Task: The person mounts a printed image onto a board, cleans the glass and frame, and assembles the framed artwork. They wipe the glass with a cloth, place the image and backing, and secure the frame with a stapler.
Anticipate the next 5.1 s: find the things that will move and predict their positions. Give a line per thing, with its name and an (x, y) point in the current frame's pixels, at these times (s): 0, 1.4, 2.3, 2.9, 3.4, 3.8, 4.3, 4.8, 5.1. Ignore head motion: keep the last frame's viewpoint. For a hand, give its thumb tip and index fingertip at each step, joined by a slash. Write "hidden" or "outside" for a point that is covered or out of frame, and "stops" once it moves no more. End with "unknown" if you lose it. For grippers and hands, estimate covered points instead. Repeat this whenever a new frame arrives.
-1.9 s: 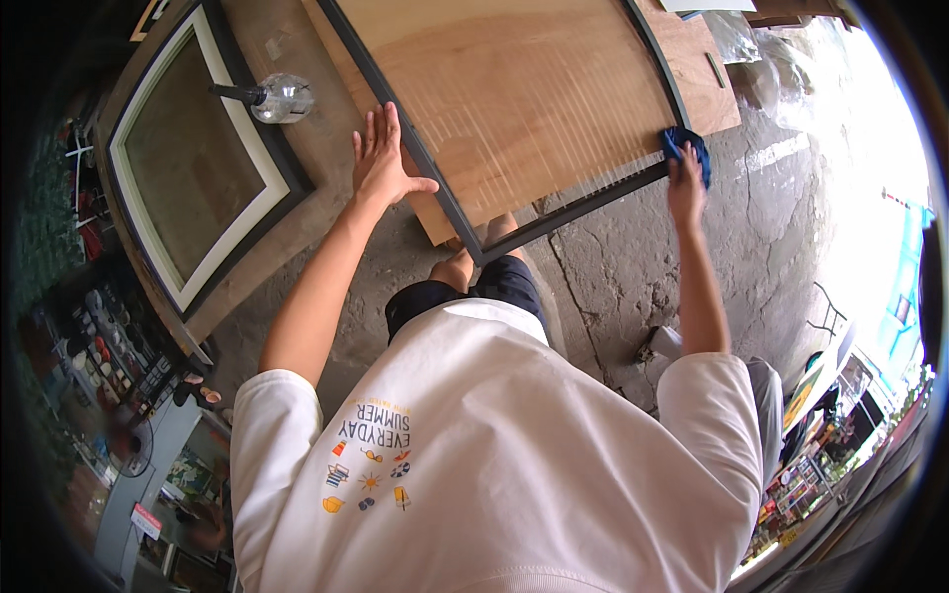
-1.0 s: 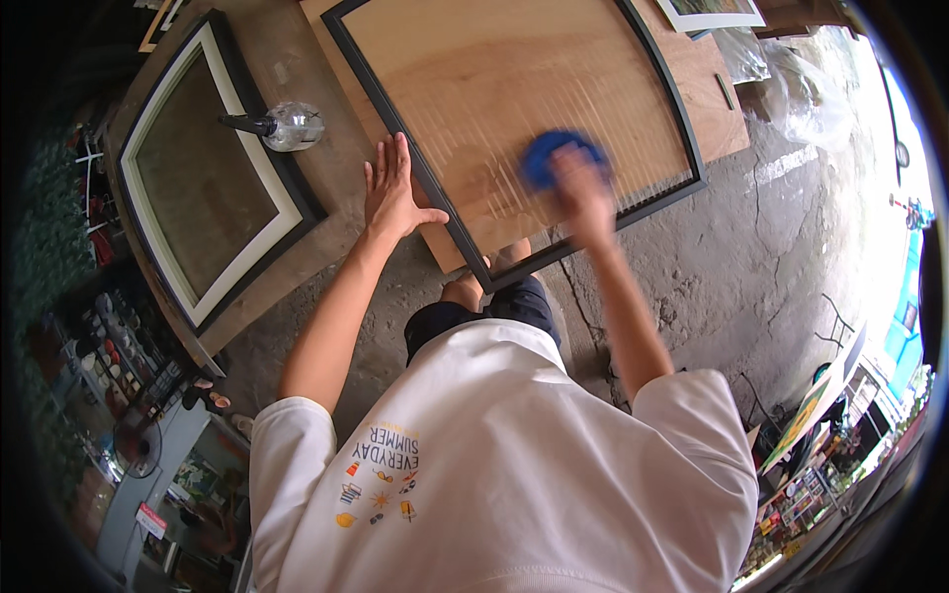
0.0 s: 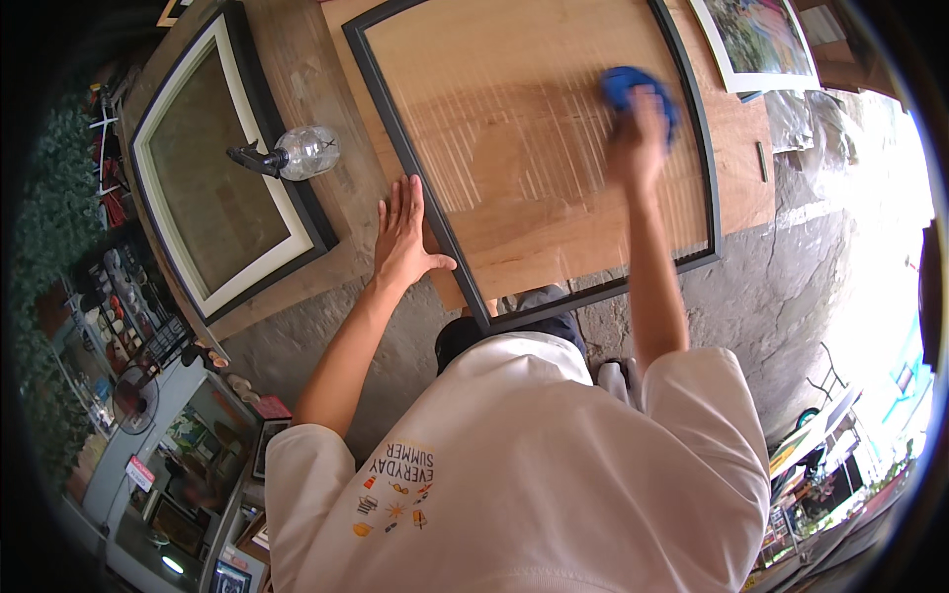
blue cloth: (639, 101) (488, 29) (392, 33) (512, 306) (704, 246) (695, 135) outside (407, 54) (514, 292)
right hand: (608, 120)/(614, 97) (496, 50)/(480, 28) (375, 56)/(369, 39) (503, 328)/(501, 315) (692, 244)/(703, 236) (680, 126)/(691, 121) outside (393, 90)/(385, 71) (496, 325)/(489, 301)

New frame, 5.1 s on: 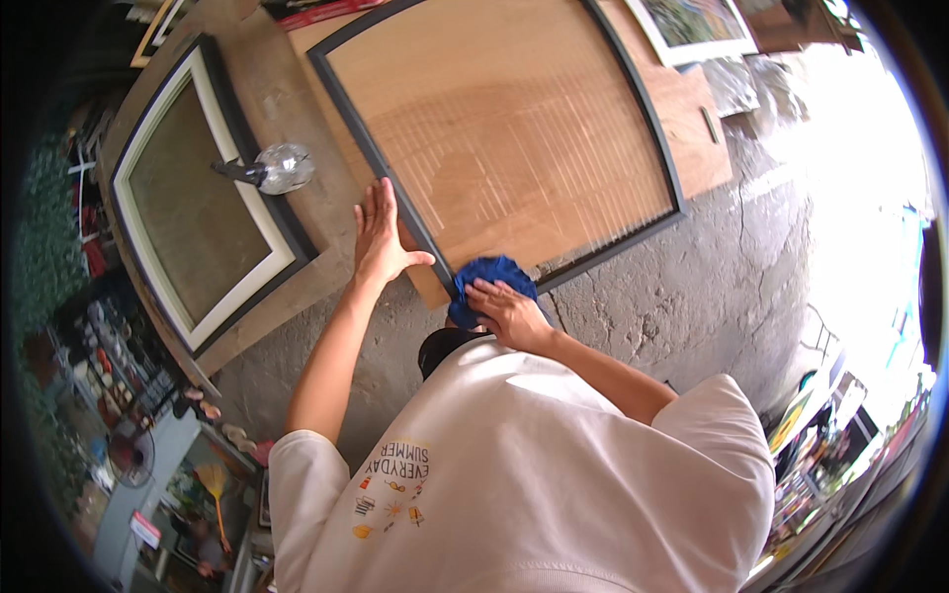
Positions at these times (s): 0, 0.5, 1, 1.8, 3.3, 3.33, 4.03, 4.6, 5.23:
blue cloth: (492, 285) (589, 212) (524, 188) (616, 79) outside outside (460, 224) (667, 196) outside
right hand: (479, 320)/(469, 297) (578, 240)/(584, 217) (513, 226)/(516, 201) (562, 85)/(570, 60) outside outside (456, 263)/(440, 247) (652, 208)/(658, 189) outside

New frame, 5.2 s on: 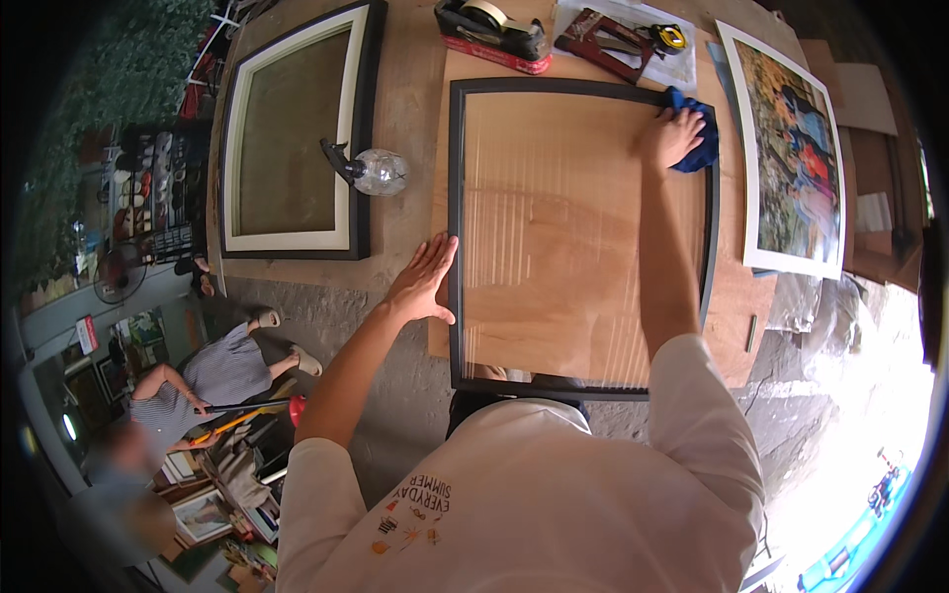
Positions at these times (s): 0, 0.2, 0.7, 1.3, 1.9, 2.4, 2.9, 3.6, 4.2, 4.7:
blue cloth: (691, 130) (549, 109) (491, 363) (620, 45) (590, 25) stops
white-bordered family photo mounted on board: (790, 151) (790, 151) (790, 151) (790, 151) (790, 151) (782, 157) (800, 169) (831, 181) (796, 157) (650, 262)
left hand: (451, 324)/(453, 237) (451, 327)/(453, 241) (454, 301)/(421, 243) (484, 456)/(493, 465) (546, 435)/(551, 445) (693, 336)/(696, 336) (742, 337)/(739, 333) (836, 382)/(826, 317) (818, 336)/(825, 320) (707, 434)/(699, 405)
right hand: (668, 107)/(684, 105) (516, 110)/(527, 91) (487, 394)/(475, 384) (687, 111)/(650, 109) (818, 278)/(819, 270) (831, 262)/(823, 261) (845, 267)/(839, 261) (862, 315)/(861, 304) (859, 289)/(852, 273) (773, 368)/(751, 345)

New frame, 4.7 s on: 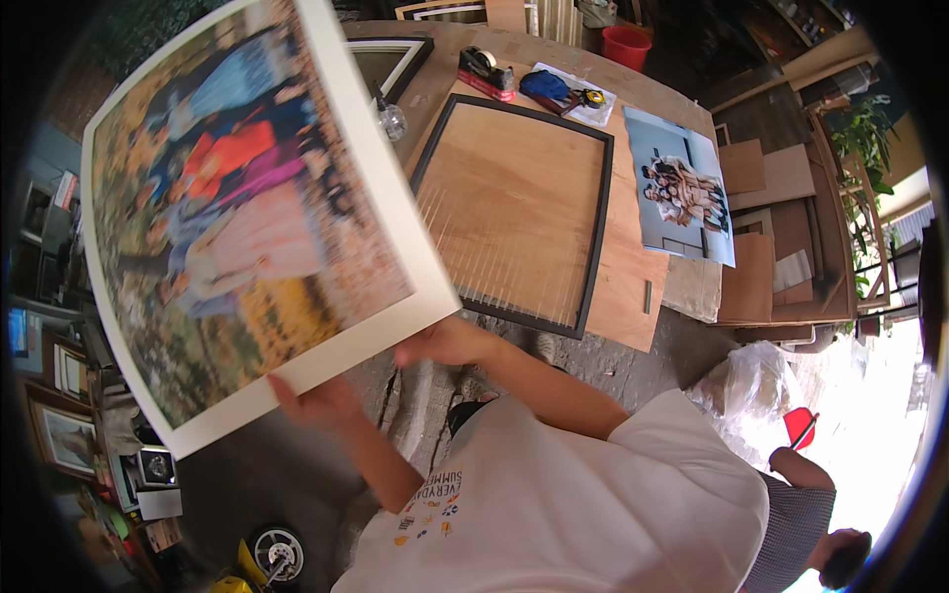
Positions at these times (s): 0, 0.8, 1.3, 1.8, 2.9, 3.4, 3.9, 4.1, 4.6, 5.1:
blue cloth: (544, 87) (522, 84) (566, 86) (313, 170) (126, 243) (176, 330) (261, 447) (213, 342) (203, 351) (151, 197)
white-bordered family photo mounted on board: (245, 208) (208, 366) (177, 353) (189, 384) (203, 388) (206, 394) (202, 386) stops
left hand: (268, 383)/(263, 344) (216, 470)/(215, 452) (213, 466)/(209, 454) (248, 490)/(244, 480) (255, 473)/(251, 461) (260, 482)/(256, 472) (263, 486)/(255, 475) (268, 491)/(256, 478) (270, 496)/(257, 481) (276, 495)/(263, 481)
right hand: (398, 365)/(377, 331) (535, 91)/(567, 102) (572, 92)/(586, 86) (331, 149)/(330, 144) (156, 235)/(148, 231) (195, 310)/(170, 325) (273, 419)/(258, 441) (221, 334)/(191, 346) (232, 322)/(197, 336) (154, 209)/(148, 200)

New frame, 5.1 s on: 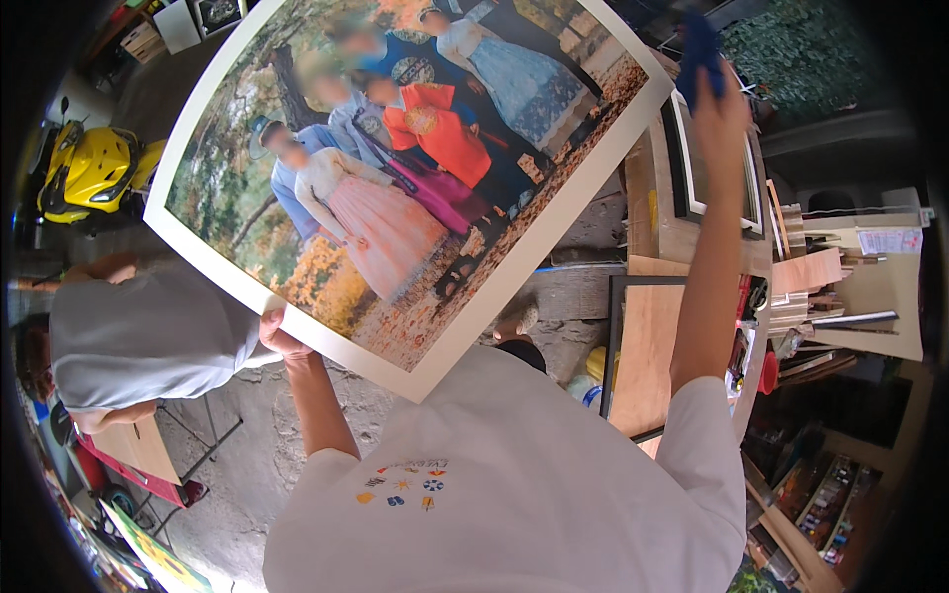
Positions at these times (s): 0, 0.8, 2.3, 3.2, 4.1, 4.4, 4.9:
blue cloth: (700, 56) (628, 7) (429, 20) (144, 301) (586, 220) (644, 195) (668, 189)
white-bordered family photo mounted on board: (397, 163) (382, 160) (367, 183) (389, 182) (322, 189) (332, 158) (394, 66)
left hand: (269, 317)/(276, 290) (297, 305)/(304, 276) (317, 321)/(322, 280) (320, 316)/(326, 276) (266, 278)/(270, 255) (274, 272)/(276, 241) (308, 208)/(311, 187)
right hand: (699, 78)/(705, 62) (622, 40)/(631, 31) (421, 59)/(425, 23) (190, 309)/(161, 299) (613, 219)/(609, 219) (638, 208)/(628, 217) (638, 192)/(628, 187)

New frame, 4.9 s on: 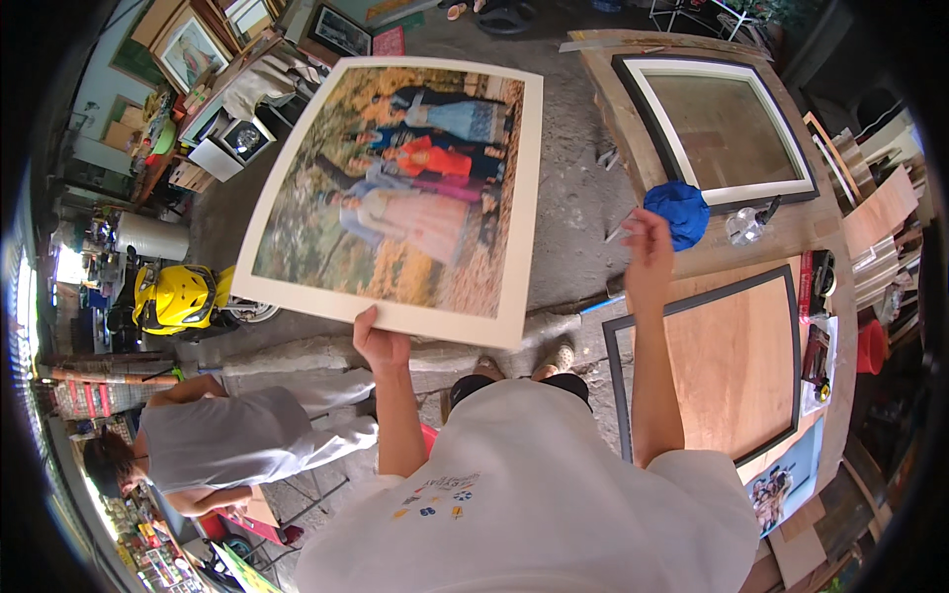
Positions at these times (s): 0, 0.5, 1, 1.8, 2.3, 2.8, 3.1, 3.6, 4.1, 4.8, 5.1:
white-bordered family photo mounted on board: (403, 190) (443, 55) (431, 14) (527, 8) (509, 52) (534, 49) (635, 273) (639, 318) (645, 311) stops
left hand: (372, 308)/(372, 293) (479, 167)/(453, 156) (558, 103)/(563, 108) (481, 114)/(500, 117) (475, 133)/(486, 136) (462, 57)/(470, 60) (528, 148)/(534, 149) (576, 216)/(575, 212) (583, 214)/(585, 208) (588, 210)/(590, 204) (591, 210)/(595, 203)
right hand: (638, 226)/(630, 224) outside/(471, 7) outside outside outside (709, 200)/(697, 274) (624, 515)/(601, 516) (630, 452)/(617, 452) (654, 434)/(640, 433) (656, 426)/(648, 429) (656, 426)/(647, 429)

